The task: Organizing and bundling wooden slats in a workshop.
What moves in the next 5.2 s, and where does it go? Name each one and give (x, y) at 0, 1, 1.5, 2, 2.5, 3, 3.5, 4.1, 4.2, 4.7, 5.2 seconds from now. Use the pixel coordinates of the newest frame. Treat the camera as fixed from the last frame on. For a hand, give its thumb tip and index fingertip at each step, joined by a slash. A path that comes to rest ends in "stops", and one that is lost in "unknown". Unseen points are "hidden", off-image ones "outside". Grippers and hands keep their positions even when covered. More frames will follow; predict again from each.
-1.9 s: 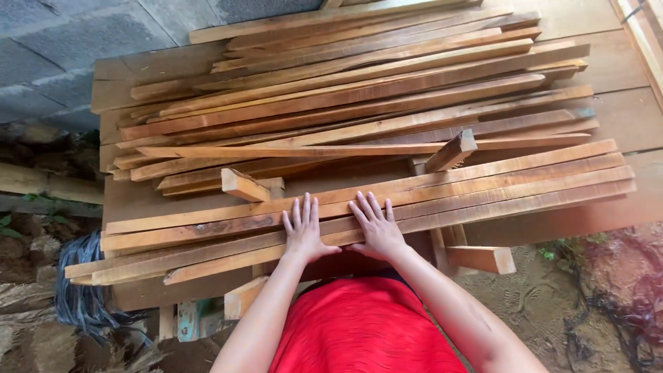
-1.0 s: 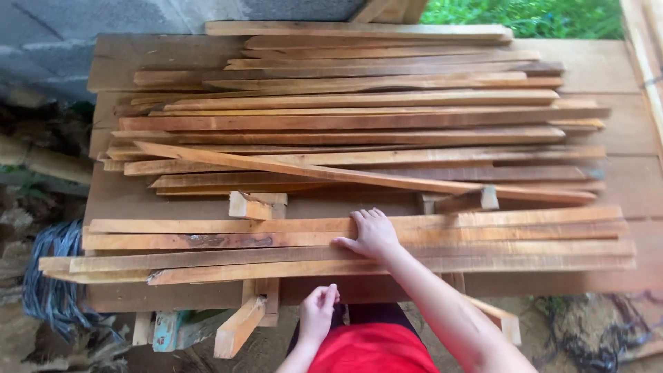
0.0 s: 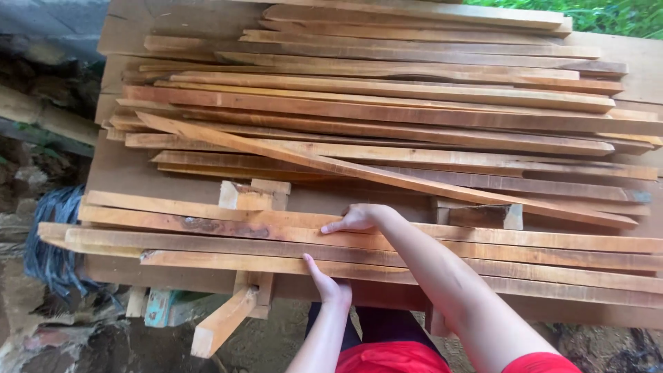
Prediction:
bundle of wooden slats: (357, 253) (381, 247) (379, 240) (380, 240) (373, 244) (367, 242) (345, 250) (302, 248) (293, 252) (283, 242) (275, 237)
left hand: (302, 259)/(321, 246) (362, 276)/(352, 248) (349, 275)/(347, 220) (346, 277)/(348, 223) (350, 272)/(352, 232) (355, 276)/(360, 233) (355, 277)/(334, 247) (151, 310)/(142, 289) (142, 289)/(136, 287) (179, 254)/(196, 250) (173, 248)/(189, 243)
right hand: (325, 234)/(344, 219) (367, 236)/(372, 229) (431, 255)/(408, 254) (442, 251)/(421, 244) (364, 234)/(376, 230) (337, 207)/(357, 217) (309, 235)/(308, 227) (182, 228)/(214, 211) (168, 229)/(210, 218) (150, 224)/(194, 216) (135, 221)/(167, 217)

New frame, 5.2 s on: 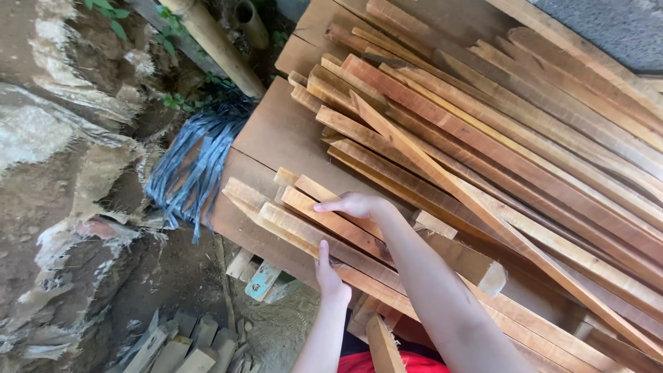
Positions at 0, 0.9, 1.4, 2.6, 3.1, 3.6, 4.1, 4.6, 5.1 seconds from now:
bundle of wooden slats: (451, 297) outside (518, 331) (529, 339) (545, 350) (538, 344) (545, 361) (534, 368) (520, 371)
left hand: (321, 246)/(323, 239) outside/(587, 372) (510, 372)/(562, 334) outside/(565, 337) (510, 372)/(562, 335) (507, 360)/(557, 334) (545, 330)/(520, 305) (528, 332)/(505, 312) (521, 344)/(506, 323)
right hand: (316, 213)/(320, 208) outside/(505, 372) outside/(525, 366) (498, 362)/(488, 349) outside/(513, 353) (541, 363)/(508, 349) (570, 335)/(568, 340) (543, 335)/(540, 337) (531, 332)/(528, 344)

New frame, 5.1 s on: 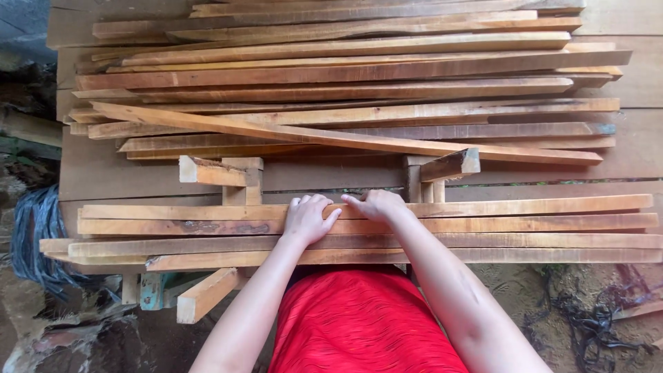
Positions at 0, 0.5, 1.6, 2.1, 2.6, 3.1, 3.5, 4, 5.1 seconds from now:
bundle of wooden slats: (357, 234) (349, 234) (347, 235) (349, 230) (331, 237) (308, 233) (314, 230) (333, 230) (333, 218)
left hand: (338, 213)/(329, 205) (337, 214)/(327, 205) (337, 216)/(325, 201) (331, 252)/(335, 250) (333, 248)/(337, 242) (304, 240)/(311, 237) (295, 242)/(303, 238) (296, 241)/(306, 237) (263, 229)/(274, 226)
right hand: (342, 199)/(366, 210) (353, 204)/(360, 203) (328, 193)/(339, 199) (325, 216)/(350, 205) (321, 219)/(344, 202) (289, 212)/(319, 197) (281, 214)/(310, 211) (286, 218)/(310, 211) (397, 217)/(386, 218)

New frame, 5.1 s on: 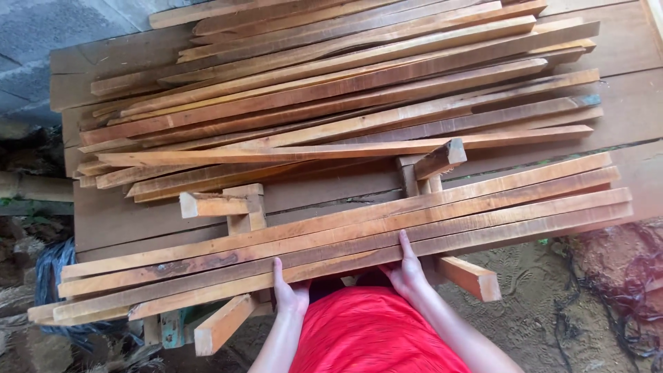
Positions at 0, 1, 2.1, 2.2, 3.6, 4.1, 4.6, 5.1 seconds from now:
bundle of wooden slats: (342, 241) (336, 233) (331, 234) (331, 234) (264, 268) (228, 258) (219, 255) (225, 261)
left hand: (275, 261)/(285, 255) (340, 274)/(321, 245) (333, 262)/(323, 216) (331, 261)/(325, 216) (214, 333)/(209, 305) (170, 285)/(191, 270) (176, 281)/(201, 268) (174, 277)/(191, 267)
right hand: (404, 234)/(394, 234) (364, 262)/(371, 252) (341, 265)/(336, 214) (340, 265)/(335, 215) (237, 282)/(232, 265) (169, 263)/(196, 227) (155, 264)/(185, 246) (158, 268)/(192, 232)

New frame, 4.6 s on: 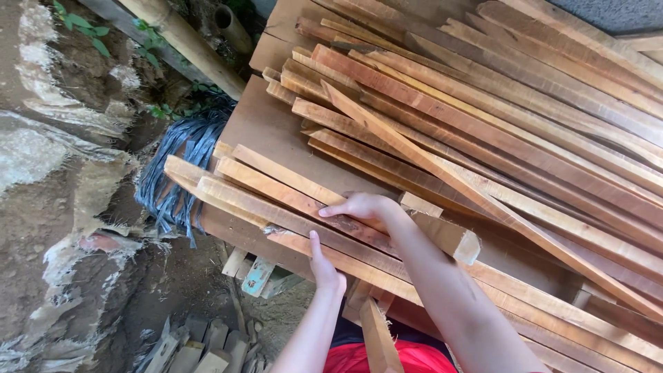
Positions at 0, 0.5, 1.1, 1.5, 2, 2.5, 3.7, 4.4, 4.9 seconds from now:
bundle of wooden slats: (416, 266) (422, 277) (399, 278) (346, 273) (328, 274) (328, 274) (413, 260) (408, 248) (417, 256)
blue-gray plastic tying strip: hidden hidden hidden hidden hidden (177, 150) (370, 216) (366, 224) (357, 226)
left hand: (310, 235)/(322, 229) (311, 230)/(313, 221) (311, 236)/(316, 235) (196, 213)/(197, 210) (169, 201)/(168, 196) (180, 214)/(168, 198) (330, 246)/(339, 248) (323, 237)/(339, 231) (306, 246)/(324, 232)
right hand: (320, 216)/(335, 207) (319, 221)/(350, 198) (317, 218)/(345, 192) (289, 206)/(306, 185) (150, 225)/(165, 214) (181, 162)/(179, 161) (340, 170)/(356, 180) (345, 193)/(344, 193) (346, 174)/(357, 184)

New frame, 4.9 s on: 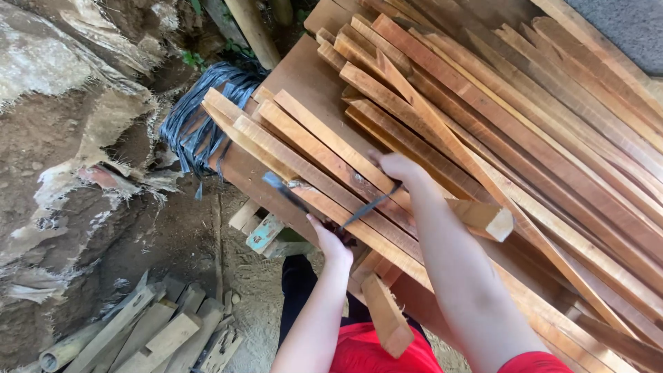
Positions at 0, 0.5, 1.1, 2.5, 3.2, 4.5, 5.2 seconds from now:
bundle of wooden slats: (430, 243) (426, 264) (432, 256) stops
blue-gray plastic tying strip: (368, 209) (345, 242) (393, 199) (411, 199) (409, 202) (403, 183) (382, 186)
left hand: (311, 219)/(331, 210) (321, 242)/(335, 256) (345, 238)/(352, 247) (363, 237)/(362, 244) (379, 224)/(375, 235) (381, 206)/(383, 204) (391, 206)/(398, 197)
right hand: (371, 153)/(378, 167) (376, 218)/(375, 211) (412, 177)/(409, 171) (422, 181)/(413, 175) (413, 187)/(405, 181) (408, 182)/(399, 181) (401, 190)/(401, 185)

